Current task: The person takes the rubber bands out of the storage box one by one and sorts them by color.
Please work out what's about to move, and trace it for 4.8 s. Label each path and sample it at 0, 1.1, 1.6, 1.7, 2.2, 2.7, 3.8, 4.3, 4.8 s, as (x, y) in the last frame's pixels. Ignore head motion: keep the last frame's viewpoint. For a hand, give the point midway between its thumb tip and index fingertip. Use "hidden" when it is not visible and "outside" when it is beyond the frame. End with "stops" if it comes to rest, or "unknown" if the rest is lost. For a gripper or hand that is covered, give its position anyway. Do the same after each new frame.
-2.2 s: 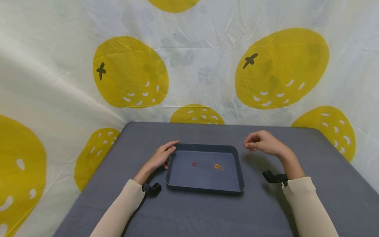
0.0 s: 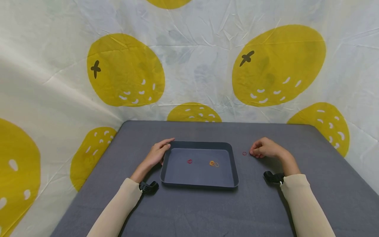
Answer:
right hand: (255, 154) (254, 156) (254, 154) (254, 154) (255, 154) (255, 152) (255, 152) (253, 148) (251, 146)

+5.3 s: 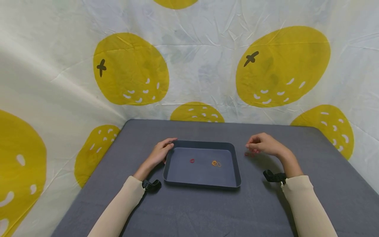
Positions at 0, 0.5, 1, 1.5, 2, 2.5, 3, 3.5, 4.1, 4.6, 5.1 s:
right hand: (251, 149) (251, 149) (249, 152) (249, 151) (248, 150) (247, 149) (240, 147) (219, 144) (199, 146) (198, 152) (199, 157)

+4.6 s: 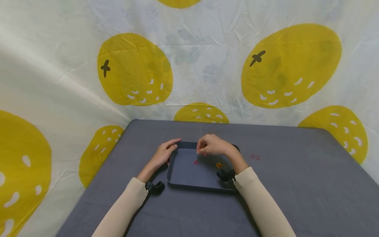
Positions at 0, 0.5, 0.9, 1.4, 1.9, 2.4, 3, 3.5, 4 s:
right hand: (201, 154) (202, 159) (203, 160) (199, 163) (197, 163) (198, 164) (200, 165) (201, 163) (202, 159)

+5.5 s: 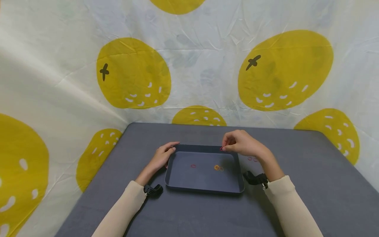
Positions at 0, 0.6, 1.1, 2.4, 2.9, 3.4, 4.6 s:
red rubber band: (221, 149) (242, 153) (245, 155) (253, 165) (262, 161) stops
right hand: (227, 151) (248, 155) (251, 157) (259, 166) (269, 162) stops

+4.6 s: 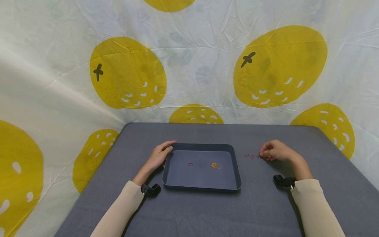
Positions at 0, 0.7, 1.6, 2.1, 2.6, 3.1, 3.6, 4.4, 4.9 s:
right hand: (265, 156) (264, 155) (256, 156) (261, 158) (263, 158) (263, 158) (260, 155) stops

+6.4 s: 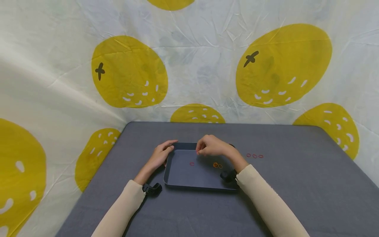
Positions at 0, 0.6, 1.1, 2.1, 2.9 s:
red rubber band: (192, 164) (192, 164) (192, 164) (194, 163) (211, 155)
right hand: (201, 155) (198, 165) (197, 165) (198, 165) (216, 156)

